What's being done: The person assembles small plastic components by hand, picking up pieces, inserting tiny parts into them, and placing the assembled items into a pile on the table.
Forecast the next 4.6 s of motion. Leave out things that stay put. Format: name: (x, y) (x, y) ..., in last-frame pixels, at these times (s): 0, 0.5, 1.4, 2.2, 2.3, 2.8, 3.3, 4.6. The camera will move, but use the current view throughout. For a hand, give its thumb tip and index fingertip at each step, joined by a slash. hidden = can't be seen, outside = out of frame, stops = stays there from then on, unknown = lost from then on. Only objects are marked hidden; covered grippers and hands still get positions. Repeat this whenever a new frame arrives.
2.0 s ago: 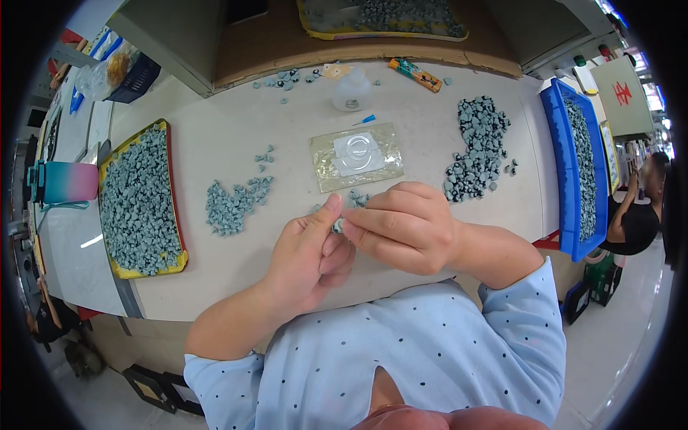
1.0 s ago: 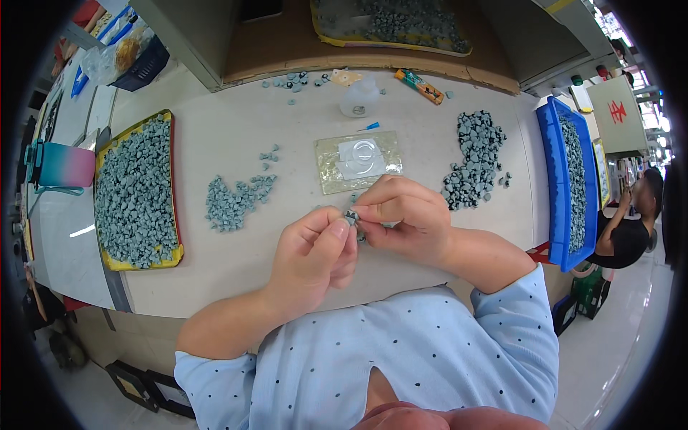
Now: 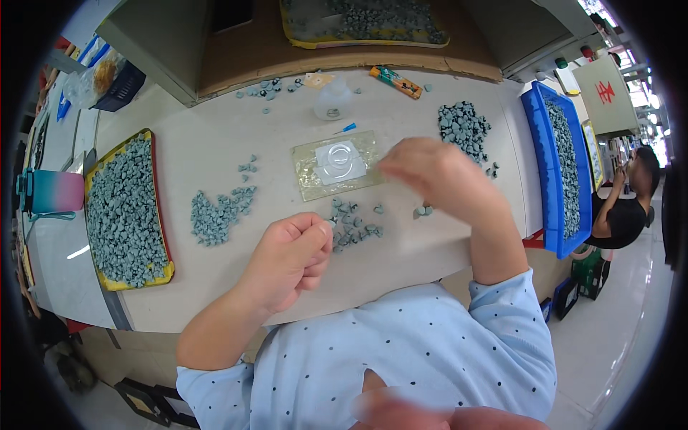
grey-green and black plastic piece: hidden hidden (324, 219) (329, 157) (329, 163) (329, 178) (312, 209) (277, 232)
handful of small grey-green plastic parts: hidden (300, 222) hidden hidden hidden (279, 212) hidden (248, 244)
left hand: (325, 221)/(319, 243) (300, 197)/(310, 195) (311, 212)/(323, 225) (295, 211)/(311, 210) (296, 210)/(312, 212) (293, 205)/(306, 199) (291, 200)/(294, 225) (261, 219)/(271, 242)
right hand: (395, 183)/(388, 174) (443, 164)/(439, 154) (344, 230)/(336, 218) (349, 169)/(338, 162) (345, 171)/(336, 165) (338, 186)/(337, 180) (326, 212)/(324, 208) (290, 239)/(284, 232)

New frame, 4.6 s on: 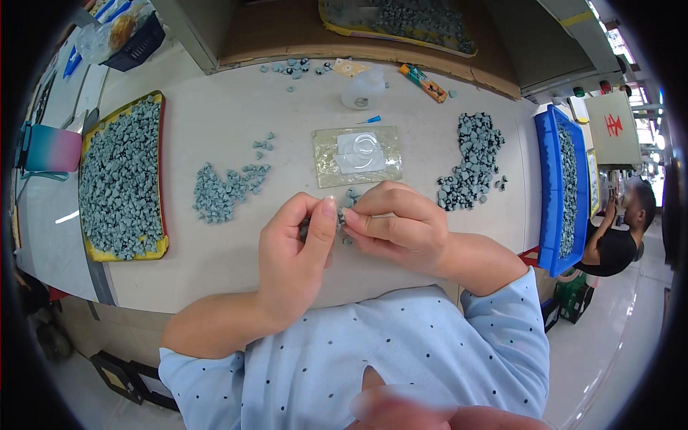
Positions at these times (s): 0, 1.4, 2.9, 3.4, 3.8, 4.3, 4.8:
grey-green and black plastic piece: hidden hidden (377, 166) (345, 201) (333, 207) (325, 216) hidden
left hand: (328, 201)/(330, 228) (375, 209)/(383, 224) (334, 197)/(336, 209) (320, 188)/(317, 224) (322, 187)/(315, 224) (310, 191)/(314, 231) (327, 191)/(319, 231)
right hand: (350, 227)/(352, 218) (394, 227)/(396, 211) (387, 171)/(388, 164) (356, 205)/(358, 199) (346, 214)/(349, 209) (337, 220)/(344, 217) (458, 171)/(455, 161)

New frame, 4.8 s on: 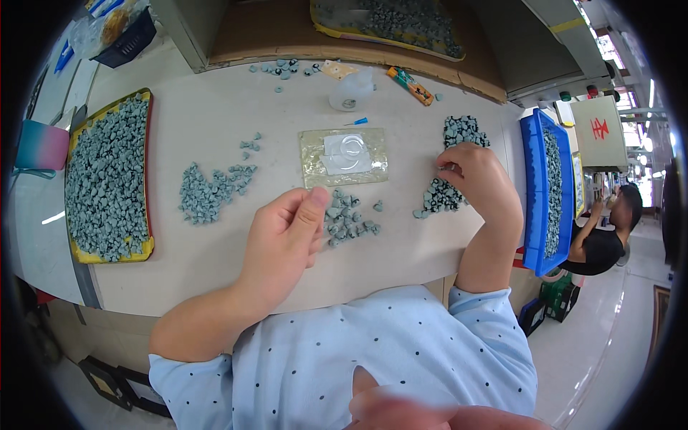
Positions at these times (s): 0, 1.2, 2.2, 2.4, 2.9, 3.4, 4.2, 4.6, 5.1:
grey-green and black plastic piece: hidden hidden (347, 164) (341, 175) (320, 197) (333, 211) hidden hidden hidden
handful of small grey-green plastic parts: hidden (302, 219) hidden hidden hidden (289, 232) (428, 367) (465, 395) outside
left hand: (322, 189)/(313, 229) (331, 211)/(338, 208) (309, 198)/(318, 190) (304, 193)/(316, 199) (305, 193)/(308, 214) (319, 214)/(323, 228) (505, 348)/(497, 351) (483, 383)/(466, 386) outside
right hand: (447, 171)/(444, 161) (357, 212)/(351, 200) (354, 175)/(351, 167) (348, 188)/(347, 177) (337, 211)/(328, 197) (349, 217)/(352, 221) unknown

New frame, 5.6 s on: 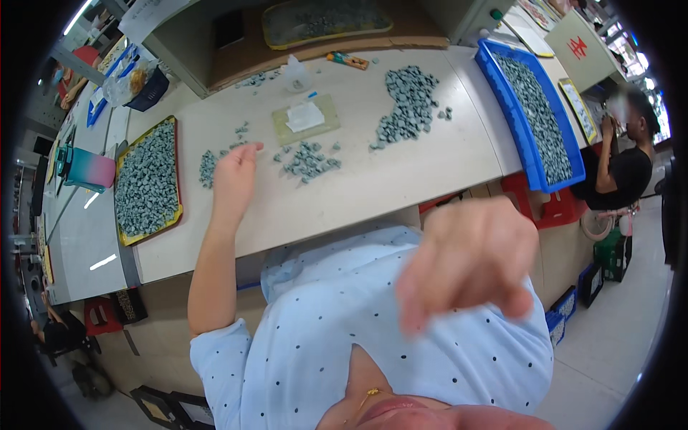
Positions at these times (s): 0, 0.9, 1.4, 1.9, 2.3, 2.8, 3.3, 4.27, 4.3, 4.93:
grey-green and black plastic piece: hidden hidden hidden hidden (258, 61) (251, 65) (250, 68) (248, 73) (248, 73) hidden
handful of small grey-green plastic parts: (238, 156) (250, 78) hidden hidden hidden hidden hidden hidden hidden (240, 93)
left hand: (251, 153)/(257, 151) (256, 64)/(265, 64) (251, 75)/(260, 77) (240, 76)/(249, 77) (240, 76)/(249, 76) (237, 78)/(245, 77) (233, 76)/(240, 81) (239, 73)/(243, 82) (239, 73)/(242, 82) (249, 82)/(251, 94)
right hand: (525, 301)/(476, 318) (339, 91)/(331, 86) (262, 55)/(254, 50) (254, 73)/(246, 65) (270, 67)/(260, 58) (263, 70)/(253, 63) (253, 68)/(254, 69) (256, 78)/(250, 71) (255, 78)/(249, 72) (270, 72)/(266, 69)

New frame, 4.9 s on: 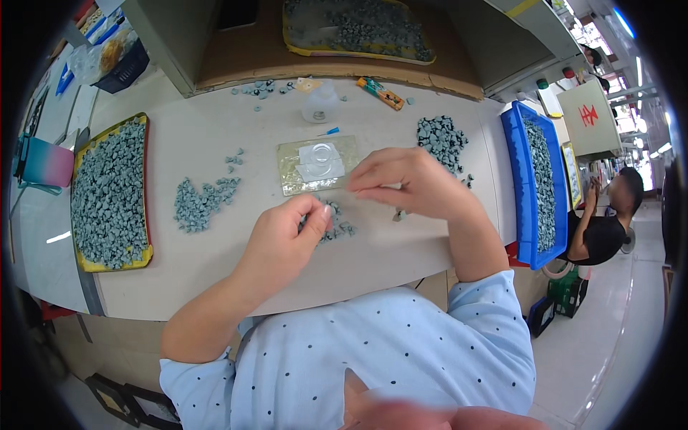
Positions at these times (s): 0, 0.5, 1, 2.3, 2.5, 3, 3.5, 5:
grey-green and black plastic piece: hidden hidden hidden (314, 154) (308, 154) (310, 168) (307, 185) hidden
handful of small grey-green plastic parts: (303, 223) hidden hidden (280, 216) (273, 213) (259, 201) hidden hidden
left hand: (327, 208)/(325, 227) (326, 198)/(341, 202) (334, 202)/(346, 212) (308, 204)/(322, 202) (299, 200)/(314, 196) (284, 187)/(288, 185) (284, 182)/(290, 203) (313, 198)/(315, 210)
right hand: (367, 196)/(363, 187) (412, 196)/(407, 189) (347, 206)/(348, 196) (336, 173)/(324, 157) (331, 177)/(314, 156) (319, 170)/(322, 171) (315, 188)/(320, 184) (427, 131)/(418, 123)

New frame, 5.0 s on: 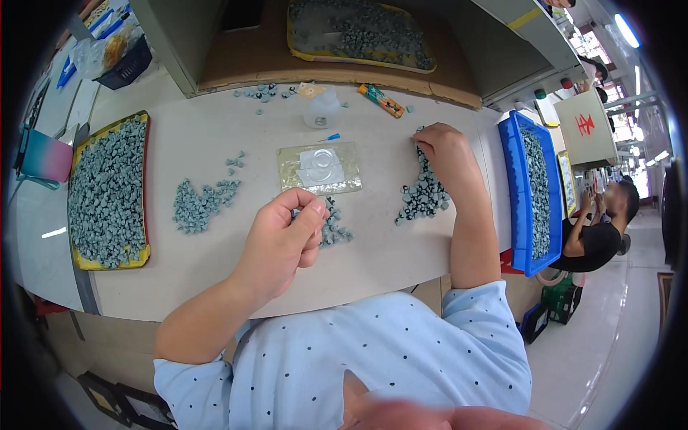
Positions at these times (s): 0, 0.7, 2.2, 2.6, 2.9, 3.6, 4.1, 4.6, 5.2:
grey-green and black plastic piece: hidden hidden (324, 161) (321, 162) (325, 174) (324, 198) (306, 206) (300, 212) (327, 203)
handful of small grey-green plastic parts: hidden (299, 220) hidden (269, 202) (282, 204) hidden hidden hidden (300, 227)
left hand: (320, 205)/(321, 217) (328, 213)/(323, 219) (284, 186)/(306, 190) (287, 190)/(296, 183) (303, 195)/(309, 189) (304, 187)/(298, 216) (296, 194)/(295, 219) (281, 202)/(291, 233) (320, 212)/(327, 226)
right hand: (428, 142)/(419, 134) (383, 149)/(378, 144) (348, 178)/(338, 163) (333, 174)/(327, 164) (339, 181)/(335, 172) (335, 204)/(333, 196) (316, 211)/(321, 209) (308, 221)/(311, 218) (340, 209)/(333, 196)

